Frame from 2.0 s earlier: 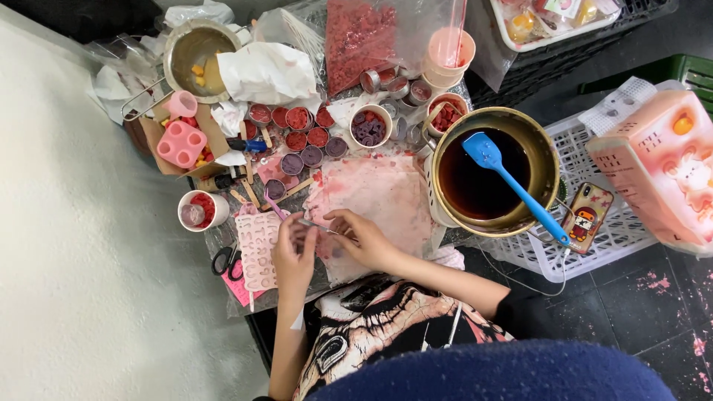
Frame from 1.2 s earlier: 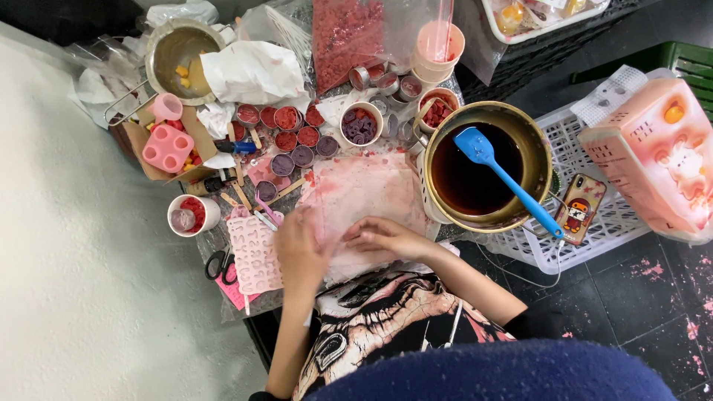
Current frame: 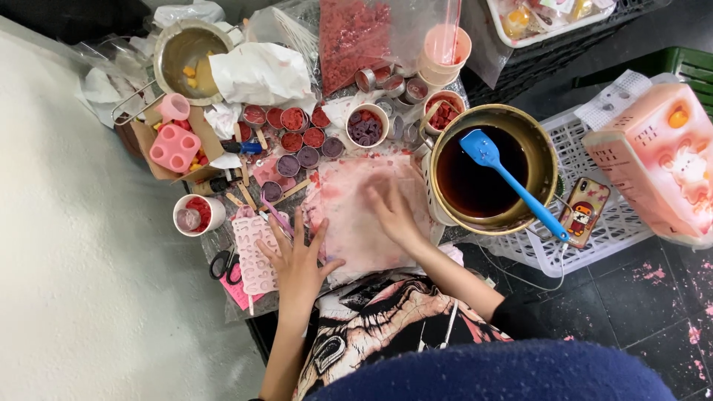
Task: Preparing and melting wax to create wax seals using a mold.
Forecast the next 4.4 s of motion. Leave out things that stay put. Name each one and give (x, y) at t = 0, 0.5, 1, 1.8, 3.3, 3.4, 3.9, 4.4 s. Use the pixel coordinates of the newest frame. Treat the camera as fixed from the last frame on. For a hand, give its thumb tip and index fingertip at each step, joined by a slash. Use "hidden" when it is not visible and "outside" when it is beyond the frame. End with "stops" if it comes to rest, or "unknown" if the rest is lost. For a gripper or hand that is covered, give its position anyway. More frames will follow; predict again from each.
left hand: (344, 264)/(327, 219) (341, 253)/(328, 214) (383, 181)/(394, 172) (375, 171)/(374, 161) (434, 172)/(432, 164) (423, 171)/(427, 161) (413, 187)/(424, 175) (369, 159)/(365, 153)
right hand: (365, 196)/(363, 190) (360, 220)/(360, 213) (359, 235)/(370, 233) (357, 241)/(368, 235) (361, 236)/(359, 222) (359, 236)/(358, 224) (360, 236)/(359, 216) (375, 184)/(381, 169)

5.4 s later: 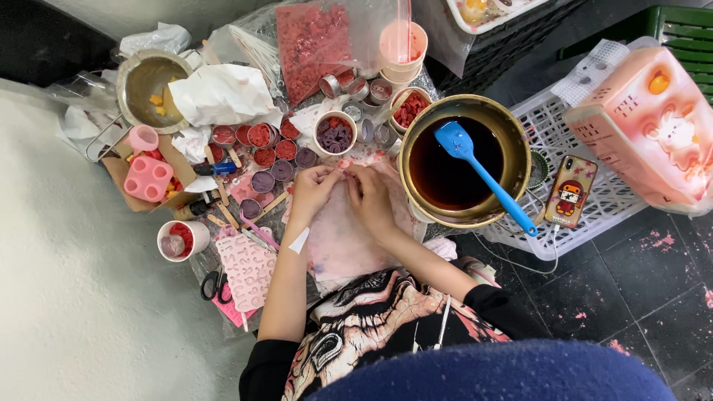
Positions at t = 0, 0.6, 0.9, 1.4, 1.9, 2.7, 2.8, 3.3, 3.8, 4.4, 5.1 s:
left hand: (339, 171)/(342, 174) (340, 178)/(340, 177) (339, 178)/(340, 177) (337, 180)/(340, 174) (338, 181)/(339, 175) (339, 183)/(339, 177) (339, 183)/(340, 177) (339, 179)/(340, 172) (358, 166)/(358, 158) (366, 223)/(361, 196) (368, 228)/(361, 196)
right hand: (349, 179)/(349, 167) (346, 180)/(349, 174) (345, 178)/(349, 171) (345, 179)/(345, 171) (347, 177)/(347, 173) (347, 177)/(347, 174) (348, 176)/(349, 175) (350, 178)/(351, 178) (469, 183)/(470, 176) (532, 181)/(536, 170) (526, 163)/(510, 153)

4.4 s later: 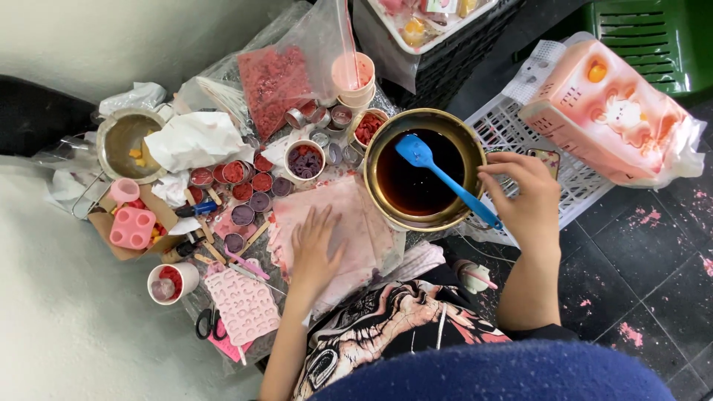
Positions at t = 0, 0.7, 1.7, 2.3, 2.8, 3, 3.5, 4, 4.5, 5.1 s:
brass-colored metal pot: (424, 169) (424, 169) (424, 169) (424, 163) (424, 167) (423, 167) (422, 170) (335, 223) (312, 255) (297, 271)
blue silicone spatula: (447, 179) (447, 179) (447, 179) (447, 179) (447, 179) (447, 179) (447, 179) (447, 179) (447, 179) (337, 256)
left hand: (347, 239)/(339, 214) (350, 243)/(339, 214) (334, 250)/(317, 225) (336, 243)/(319, 225) (352, 234)/(339, 214) (363, 248)/(342, 218) (322, 260)/(308, 244) (272, 280)/(266, 272) (277, 295)/(269, 289) (290, 292)/(271, 289)
right hand: (482, 173)/(482, 162) (474, 158)/(458, 152) (495, 188)/(491, 190) (438, 225)/(453, 210) (474, 217)/(472, 217) (525, 211)/(490, 215) (497, 203)/(491, 203) (421, 221)/(413, 225) (388, 241)/(384, 240) (380, 260)/(378, 244)

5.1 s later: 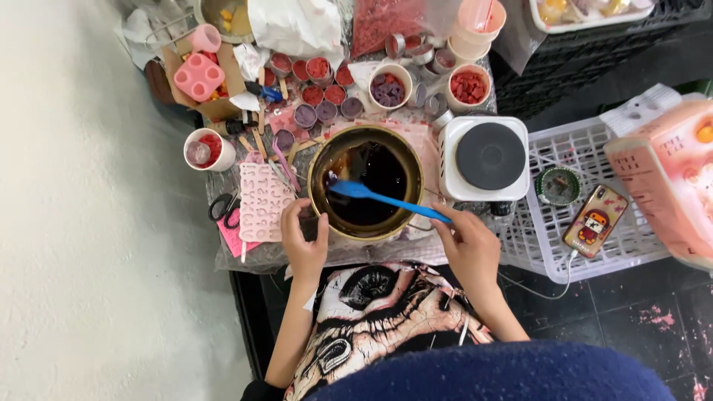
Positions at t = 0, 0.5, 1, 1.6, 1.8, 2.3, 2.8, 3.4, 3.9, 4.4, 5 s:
blue silicone spatula: (390, 200) (410, 178) (377, 171) (370, 162) (364, 165) (371, 188) (398, 216) (430, 216) (404, 223) (416, 219) (425, 194)
left hand: (325, 214)/(308, 202) (340, 225)/(308, 194) (343, 229)/(313, 194) (340, 229)/(314, 194) (341, 230)/(314, 192) (344, 230)/(313, 195) (332, 236)/(311, 214) (298, 215)/(281, 194) (315, 199)/(299, 178) (310, 226)/(285, 202) (324, 229)/(304, 216)
right hand: (432, 222)/(437, 206) (418, 182)/(425, 169) (386, 177)/(382, 170) (379, 167)/(374, 160) (368, 170)/(365, 164) (380, 203)/(375, 193) (415, 221)/(409, 223) (451, 221)/(441, 231) (421, 235)/(419, 238) (429, 234)/(432, 237) (446, 193)/(444, 181)

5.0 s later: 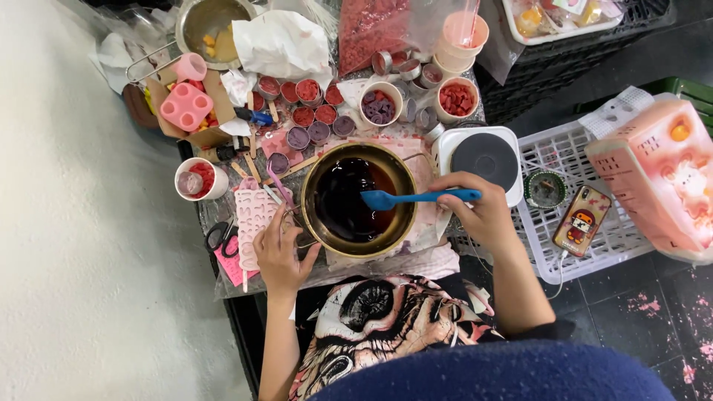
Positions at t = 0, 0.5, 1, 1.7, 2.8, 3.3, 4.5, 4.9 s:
blue silicone spatula: (419, 197) (416, 168) (415, 172) (434, 196) (385, 213) (368, 207) (363, 212) (391, 207)
left hand: (321, 240)/(298, 228) (330, 247)/(299, 230) (333, 250)/(298, 243) (338, 249)/(301, 240) (323, 241)/(295, 229) stops
right hand: (442, 196)/(439, 184) (424, 177)/(423, 164) (421, 175)/(422, 165) (450, 187)/(451, 186) (416, 211)/(410, 218) (394, 199)/(389, 208) (392, 201)/(386, 212) (422, 197)/(416, 206)

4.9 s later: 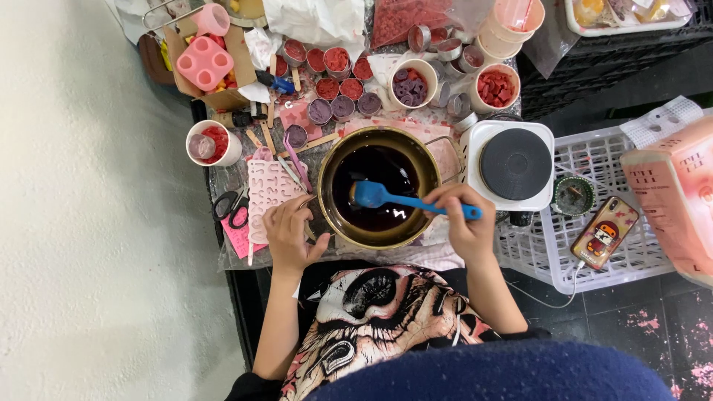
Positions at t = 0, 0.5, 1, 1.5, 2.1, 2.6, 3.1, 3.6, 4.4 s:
brass-colored metal pot: (379, 187) (378, 195) (381, 196) (382, 198) (382, 204) (384, 203) stops
blue silicone spatula: (413, 203) (431, 206) (447, 211) (458, 210) (458, 184) (447, 167) (417, 156) (428, 185) (399, 197)
left hand: (331, 230)/(308, 215) (335, 257)/(331, 256) (349, 271)/(367, 255) (328, 220)/(319, 198) (336, 223)/(321, 200) (334, 217)/(323, 196) (336, 218)/(326, 198) stops
right hand: (448, 197)/(440, 205) (454, 218)/(448, 218) (479, 214)/(467, 219) (481, 222)/(481, 222) (468, 175)/(483, 175) (450, 170)/(471, 157) (421, 156)/(437, 142) (430, 181)/(445, 165) (408, 218)/(409, 211)

